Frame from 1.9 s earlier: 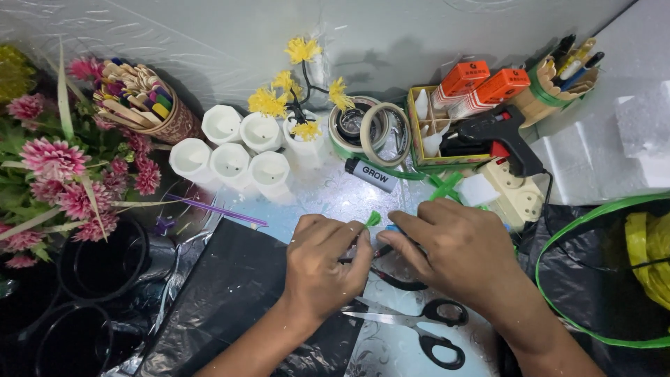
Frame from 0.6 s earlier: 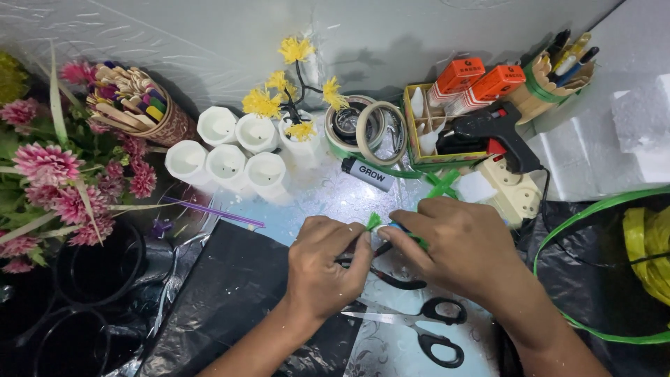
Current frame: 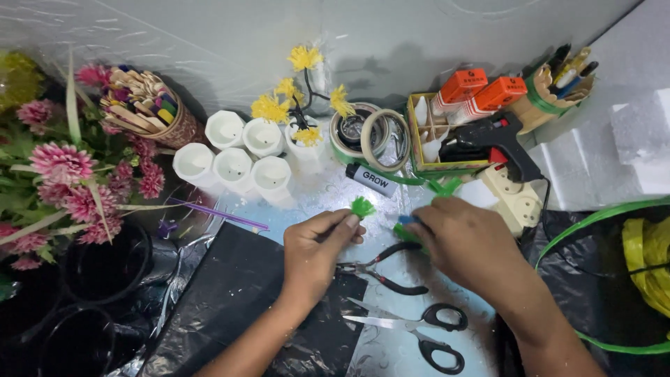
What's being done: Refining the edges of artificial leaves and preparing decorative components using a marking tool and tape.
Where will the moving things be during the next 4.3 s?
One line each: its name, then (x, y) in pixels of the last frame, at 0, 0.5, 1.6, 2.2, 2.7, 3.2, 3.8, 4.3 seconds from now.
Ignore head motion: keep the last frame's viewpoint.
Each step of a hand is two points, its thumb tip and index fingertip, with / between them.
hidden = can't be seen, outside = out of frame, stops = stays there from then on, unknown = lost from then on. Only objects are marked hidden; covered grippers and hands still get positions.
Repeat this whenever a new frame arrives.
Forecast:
green artificial leaf tuft on wire: (362, 207) (373, 200) (380, 193) (390, 187) (384, 205) (389, 215) (391, 208) (386, 225)
left hand: (353, 220)/(361, 218) (370, 217)/(376, 224) (388, 212)/(391, 206) (374, 221)/(374, 194) (405, 221)/(406, 207) (394, 231)/(397, 215) (392, 220)/(394, 198) (398, 236)/(418, 206)
right hand: (412, 227)/(415, 220) (379, 235)/(371, 225) (390, 218)/(382, 219) (396, 212)/(389, 211) (394, 221)/(389, 225) (394, 230)/(390, 238) (405, 220)/(397, 228) (400, 229)/(390, 232)

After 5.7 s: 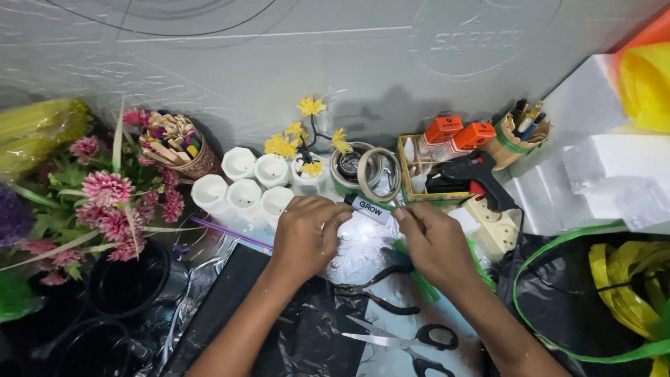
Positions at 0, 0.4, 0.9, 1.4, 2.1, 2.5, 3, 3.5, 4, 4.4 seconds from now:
left hand: (344, 213)/(351, 213) (343, 210)/(348, 209) (332, 196)/(338, 191) (355, 217)/(356, 217) (366, 227)/(368, 221) (363, 227)/(369, 227) (362, 220)/(365, 187) (364, 230)/(364, 241) (357, 231)/(362, 238) (332, 208)/(341, 222)
right hand: (399, 213)/(395, 219) (372, 214)/(366, 197) (376, 199)/(373, 202) (375, 204)/(373, 209) (373, 210)/(372, 217) (373, 211)/(371, 221) (368, 217)/(369, 222) (375, 215)/(374, 221) (372, 212)/(371, 219) (375, 203)/(373, 188)

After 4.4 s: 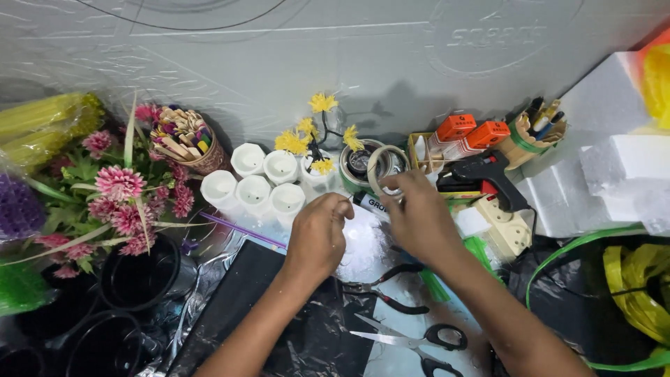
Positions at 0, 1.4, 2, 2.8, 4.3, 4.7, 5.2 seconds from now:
cream masking tape roll: (388, 172) (376, 206) (412, 200) (410, 216) (405, 206) (402, 204) (393, 223)
left hand: (342, 204)/(350, 218) (358, 213)/(373, 234) (367, 232)/(381, 240) (398, 250)/(404, 266) (379, 241)/(390, 258) (365, 216)/(373, 234) (372, 222)/(377, 235)
right hand: (385, 199)/(383, 184) (394, 236)/(382, 218) (420, 211)/(416, 208) (438, 207)/(400, 205) (420, 220)/(422, 204) (425, 215)/(429, 196) (396, 240)/(396, 218)

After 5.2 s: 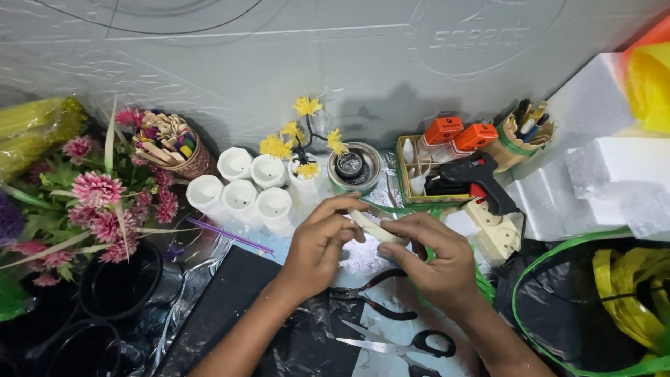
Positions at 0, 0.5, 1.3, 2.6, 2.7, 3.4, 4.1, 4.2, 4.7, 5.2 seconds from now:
cream masking tape roll: (377, 228) (379, 216) (375, 229) (394, 234) (385, 221) (369, 210) (366, 215) (366, 216) (373, 215) (368, 236)
left hand: (357, 227)/(363, 240) (337, 211)/(351, 230) (355, 233)/(371, 244) (382, 274)/(391, 290) (382, 262)/(390, 277) (375, 257)/(383, 264) (378, 258)/(383, 255) (374, 257)/(383, 257) (378, 258)/(386, 257) (334, 231)/(352, 236)
right hand: (382, 245)/(382, 223) (395, 232)/(394, 210) (382, 247)/(381, 226) (420, 222)/(404, 203) (411, 222)/(410, 195) (391, 235)/(390, 226) (400, 226)/(398, 225) (402, 228)/(398, 227) (391, 236)/(387, 223) (381, 259)/(373, 243)

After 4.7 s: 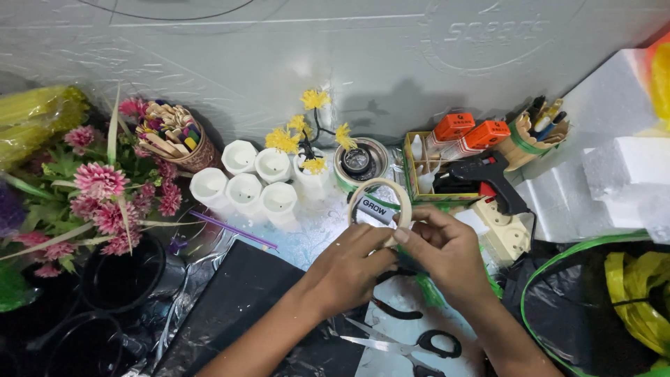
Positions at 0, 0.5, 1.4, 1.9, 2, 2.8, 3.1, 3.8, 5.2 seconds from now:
cream masking tape roll: (379, 212) (374, 233) (361, 264) (360, 264) (360, 264) (363, 262) (359, 261) (363, 262) (387, 225)
left hand: (384, 255)/(392, 255) (341, 228)/(358, 233) (339, 226)/(354, 233) (340, 229)/(357, 232) (340, 228)/(357, 232) (341, 226)/(355, 231) (339, 224)/(352, 228) (340, 227)/(359, 232) (365, 225)/(371, 211)
right hand: (397, 233)/(394, 220) (386, 257)/(378, 240) (376, 268)/(357, 261) (374, 263)/(362, 262) (375, 263)/(360, 261) (388, 263)/(362, 263) (375, 259)/(362, 257) (383, 264)/(365, 264) (380, 247)/(383, 233)

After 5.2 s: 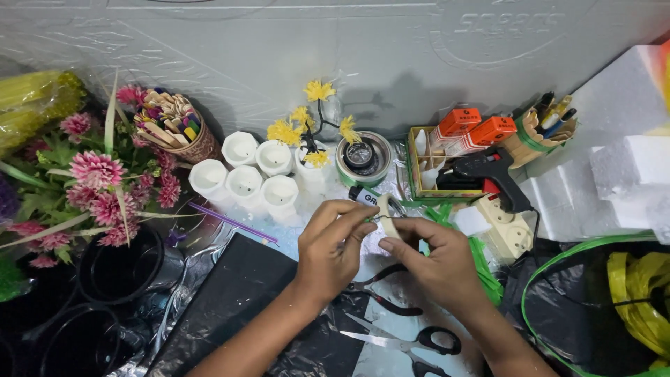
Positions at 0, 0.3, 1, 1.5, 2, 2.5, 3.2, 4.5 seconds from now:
cream masking tape roll: (390, 221) (393, 225) (395, 226) (395, 230) (395, 235) (410, 244) (415, 256) (416, 252)
left hand: (369, 221)/(375, 207) (376, 224)/(379, 212) (365, 218)/(369, 209) (373, 221)/(374, 216) (371, 225)/(370, 219) (382, 231)/(384, 225) (385, 228)/(388, 225) (380, 225)/(386, 216)
right hand: (383, 243)/(387, 229) (378, 251)/(385, 228) (378, 253)/(380, 232) (375, 258)/(377, 234) (384, 247)/(386, 227) (394, 237)/(389, 228) (401, 239)/(392, 235) (402, 230)/(397, 225)

